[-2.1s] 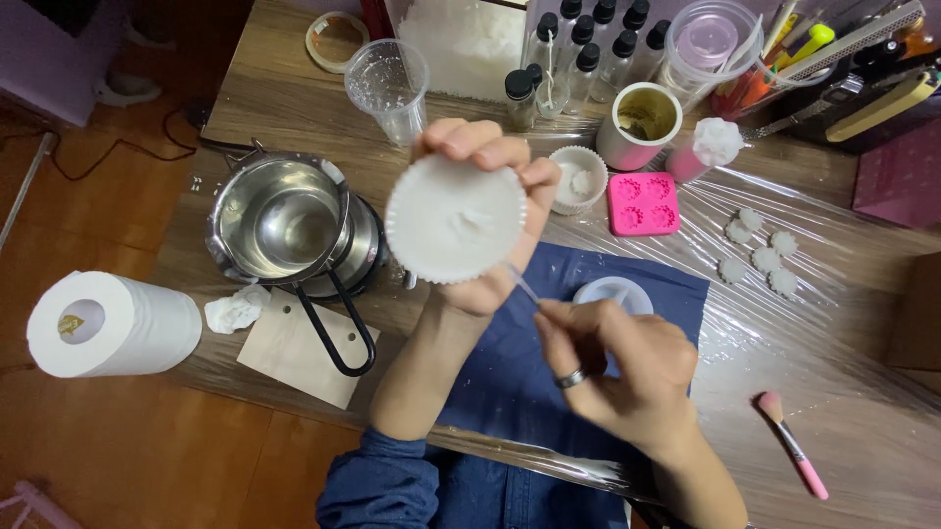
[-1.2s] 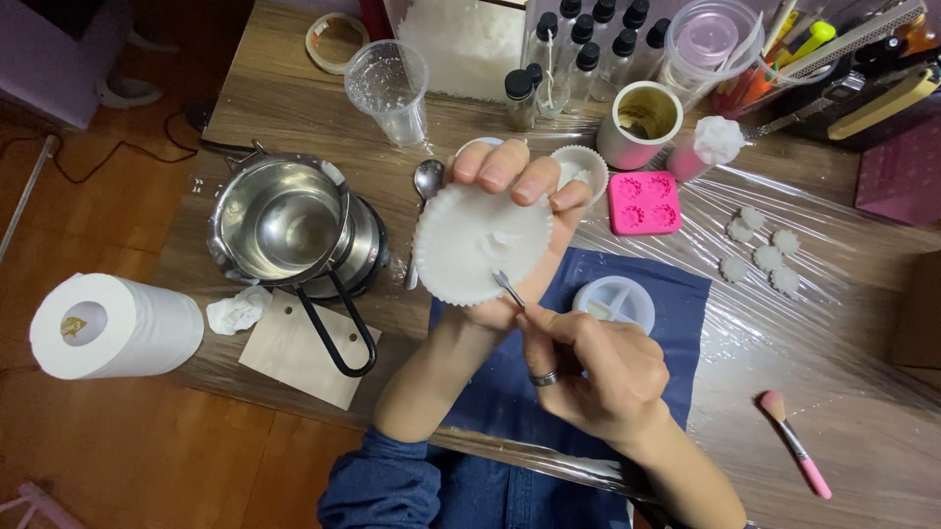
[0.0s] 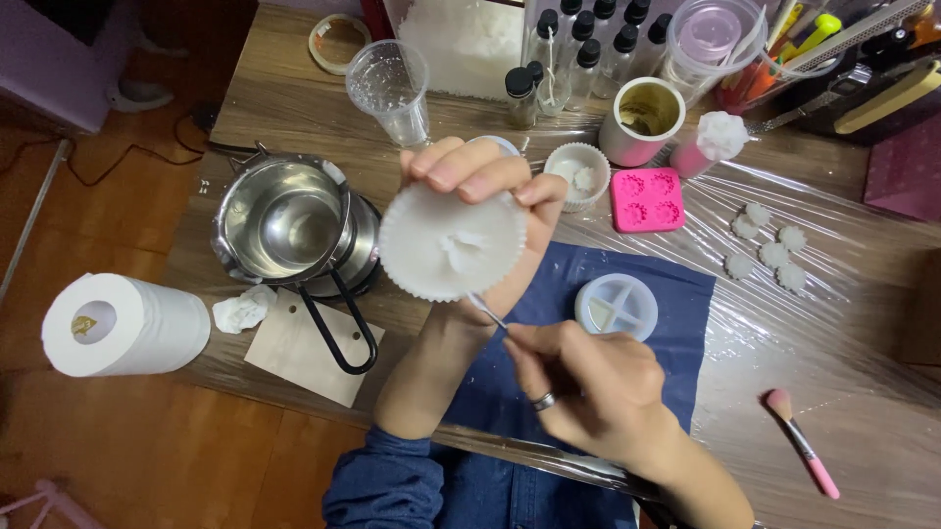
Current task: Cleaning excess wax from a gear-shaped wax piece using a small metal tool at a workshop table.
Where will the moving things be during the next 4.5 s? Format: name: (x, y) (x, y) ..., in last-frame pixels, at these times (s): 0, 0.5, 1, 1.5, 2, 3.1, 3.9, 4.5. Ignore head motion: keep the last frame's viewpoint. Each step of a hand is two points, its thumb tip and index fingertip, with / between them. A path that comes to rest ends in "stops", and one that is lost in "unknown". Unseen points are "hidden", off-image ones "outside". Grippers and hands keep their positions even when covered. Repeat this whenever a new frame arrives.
white gear-shaped wax piece: (453, 238) (460, 251) (468, 253) (477, 258) (488, 261) (526, 206) (474, 195) (480, 200)
small metal carving tool: (503, 326) (503, 323) (508, 317) (512, 314) (521, 311) (549, 263) (529, 282) (521, 275)
left hand: (408, 153)/(414, 179) (417, 170)/(427, 201) (422, 172)/(428, 213) (435, 190)/(442, 214) (454, 191)/(458, 216) (503, 172)/(553, 140) (463, 148)/(484, 106) (475, 154)/(485, 132)
right hand: (516, 346)/(519, 339) (516, 341)/(520, 336) (515, 330)/(527, 325) (516, 325)/(529, 319) (524, 320)/(537, 313) (562, 279)/(565, 278) (546, 297)/(549, 298) (535, 289)/(535, 288)

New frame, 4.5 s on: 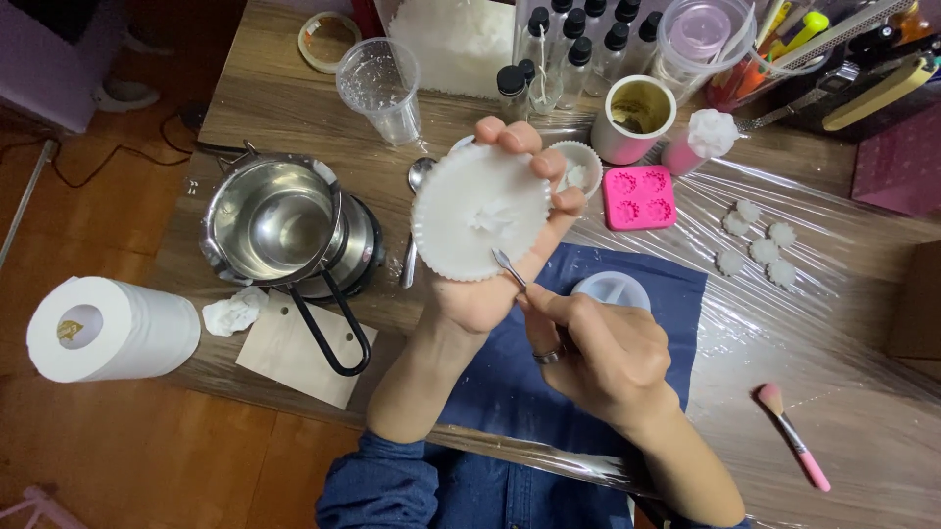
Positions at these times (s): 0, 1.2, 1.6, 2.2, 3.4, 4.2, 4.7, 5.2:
white gear-shaped wax piece: (481, 210) (479, 226) (472, 212) (487, 225) (509, 194) (529, 198) (541, 204) (543, 208)
small metal carving tool: (522, 284) (558, 289) (521, 298) (525, 298) (535, 257) (550, 259) (560, 256) (570, 264)
left hand: (476, 163)/(487, 140) (462, 163)/(480, 152) (466, 160)/(481, 129) (487, 174)/(496, 158) (422, 122)/(544, 91) (497, 160)/(557, 103) (499, 176)/(565, 117) (508, 169)/(559, 117)
right hand: (536, 297)/(536, 297) (562, 308)/(572, 305) (531, 317)/(539, 315) (531, 312)/(538, 309) (550, 273)/(550, 277) (561, 272)/(562, 273) (566, 271)/(573, 266) (574, 276)/(581, 281)

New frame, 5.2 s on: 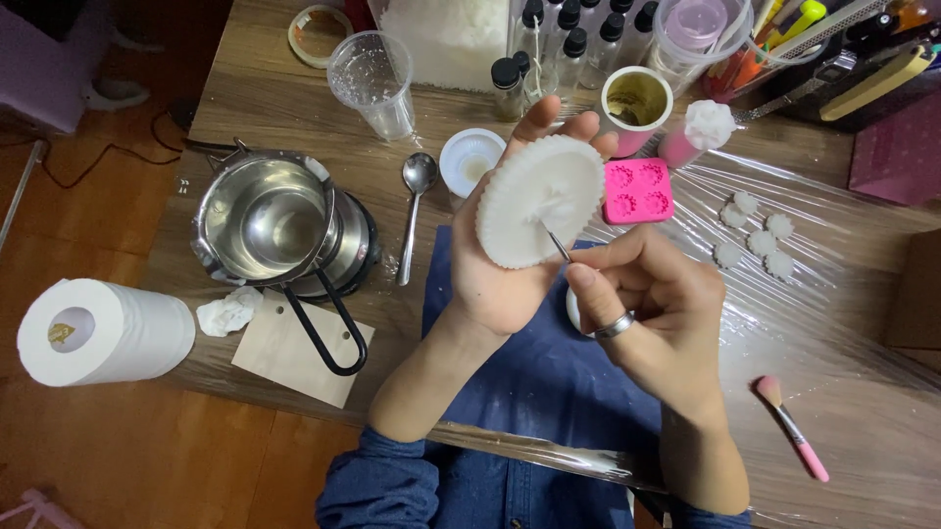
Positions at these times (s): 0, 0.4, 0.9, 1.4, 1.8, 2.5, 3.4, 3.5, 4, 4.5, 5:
white gear-shaped wax piece: (540, 201) (498, 197) (483, 198) (495, 209) (506, 221) (508, 226) (558, 225) (560, 226) (554, 222) (522, 195) (493, 140)
small metal carving tool: (568, 259) (541, 263) (520, 279) (525, 277) (531, 277) (536, 264) (600, 250) (624, 261) (630, 265) (679, 287) (267, 210)
left hand: (503, 162)/(555, 108) (483, 133)/(532, 85) (477, 125)/(495, 102) (489, 157)/(494, 137) (496, 160)/(501, 153) (473, 148)/(482, 163) (551, 160)/(584, 152) (555, 164)/(586, 153) (547, 160)/(580, 148) (498, 140)/(533, 123) (475, 112)/(487, 79)
right hand: (572, 271)/(579, 275) (555, 286)/(553, 276) (536, 300)/(535, 293) (536, 292)/(537, 290) (540, 291)/(543, 284) (541, 278)/(551, 276) (591, 250)/(594, 229) (596, 248)/(596, 234) (600, 251)/(603, 244) (612, 271)/(616, 263) (267, 227)/(302, 237)

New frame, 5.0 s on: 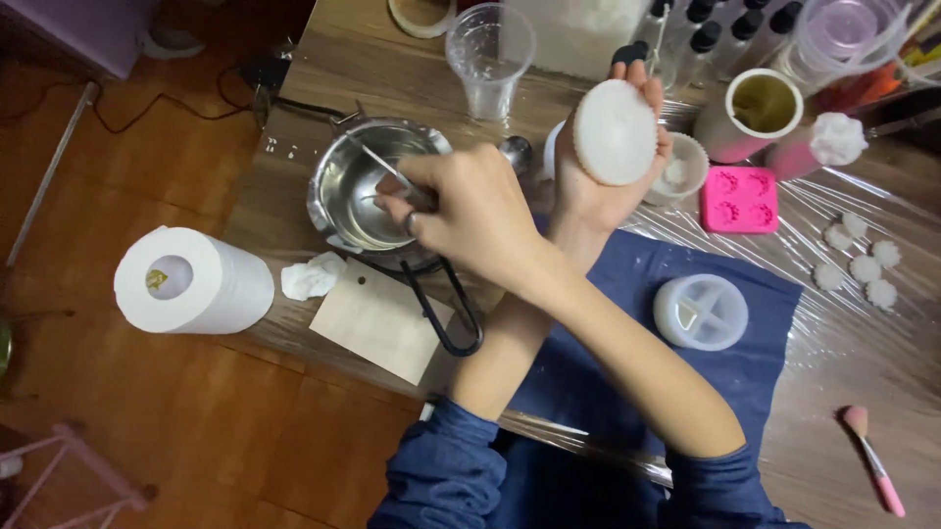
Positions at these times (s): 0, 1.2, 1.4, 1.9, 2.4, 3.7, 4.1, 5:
white gear-shaped wax piece: (615, 132) (729, 258) (722, 273) (716, 272) (711, 274) (701, 264) (709, 276) (722, 287)
small metal carving tool: (403, 181) (771, 341) (746, 350) (726, 349) (723, 347) (728, 359) (709, 360) (708, 339)
left hand: (602, 100)/(622, 67) (738, 175)/(781, 182) (738, 174)/(771, 199) (725, 165)/(766, 200) (717, 183)/(747, 206) (697, 167)/(738, 189) (708, 171)/(738, 206) (690, 200)/(731, 233)
right hand: (398, 199)/(435, 214) (773, 365)/(784, 348) (760, 379)/(758, 356) (739, 381)/(739, 359) (729, 370)/(737, 354) (740, 391)/(747, 383) (720, 384)/(728, 384) (714, 359)/(725, 353)

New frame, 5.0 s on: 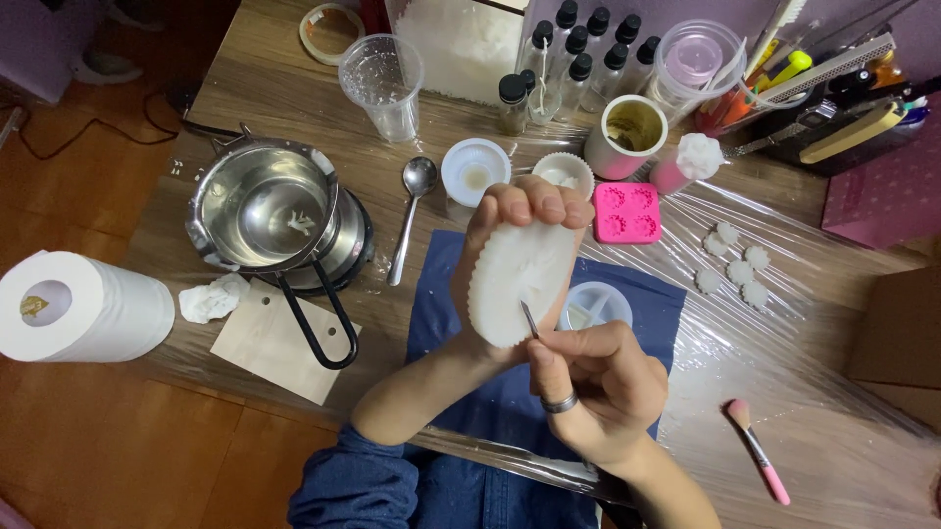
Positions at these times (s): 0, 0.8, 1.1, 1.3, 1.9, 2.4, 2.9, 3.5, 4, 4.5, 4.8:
white gear-shaped wax piece: (522, 279) (519, 261) (518, 258) (516, 258) (505, 249) (561, 290) (510, 266) (517, 273) (528, 281) (562, 256) (549, 239)
small metal carving tool: (535, 332) (544, 313) (545, 311) (548, 308) (514, 320) (540, 338) (524, 338) (522, 336) (529, 334) (564, 317) (551, 293)
left hand: (492, 201)/(520, 229) (503, 173)/(514, 195) (505, 171)/(515, 193) (504, 171)/(511, 191) (515, 162)/(526, 192) (565, 203)/(580, 238) (501, 173)/(509, 207) (499, 184)/(515, 221) (506, 198)/(526, 233) (528, 204)/(583, 122) (526, 156)/(616, 138)
right hand: (539, 350)/(551, 344) (556, 318)/(563, 322) (559, 314)/(564, 320) (560, 314)/(567, 319) (526, 348)/(522, 329) (539, 351)/(554, 341) (532, 356)/(536, 352) (524, 350)/(535, 340) (533, 351)/(544, 343) (560, 323)/(572, 297) (561, 308)/(570, 304)

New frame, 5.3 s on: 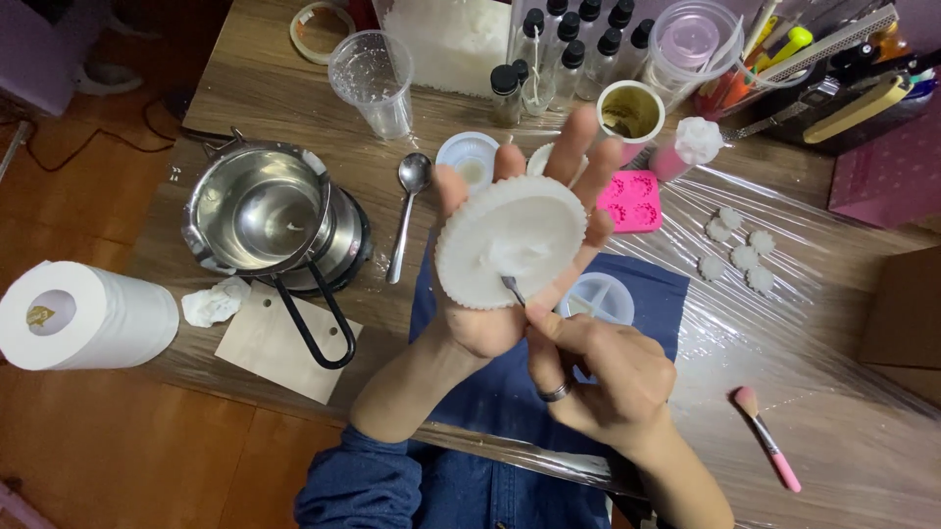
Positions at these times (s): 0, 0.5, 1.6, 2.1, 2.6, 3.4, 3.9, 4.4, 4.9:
white gear-shaped wax piece: (510, 242) (511, 245) (479, 245) (487, 254) (463, 249) (475, 252) (483, 250) (494, 254) (472, 240)
small metal carving tool: (522, 303) (529, 301) (545, 302) (532, 312) (511, 326) (519, 325) (518, 321) (522, 312) (513, 325)
left hand: (451, 175)/(513, 154) (482, 168)/(501, 188) (476, 151)/(489, 173) (480, 156)/(493, 180) (433, 152)/(451, 181) (445, 157)/(463, 184) (458, 165)/(470, 189) (470, 165)/(484, 190) (453, 165)/(460, 168)
right hand: (556, 331)/(537, 311) (541, 325)/(544, 307) (558, 337)/(554, 319) (547, 341)/(547, 325) (521, 350)/(521, 329) (529, 353)/(529, 336) (522, 345)/(527, 329) (529, 336)/(532, 318) (528, 349)/(526, 336)

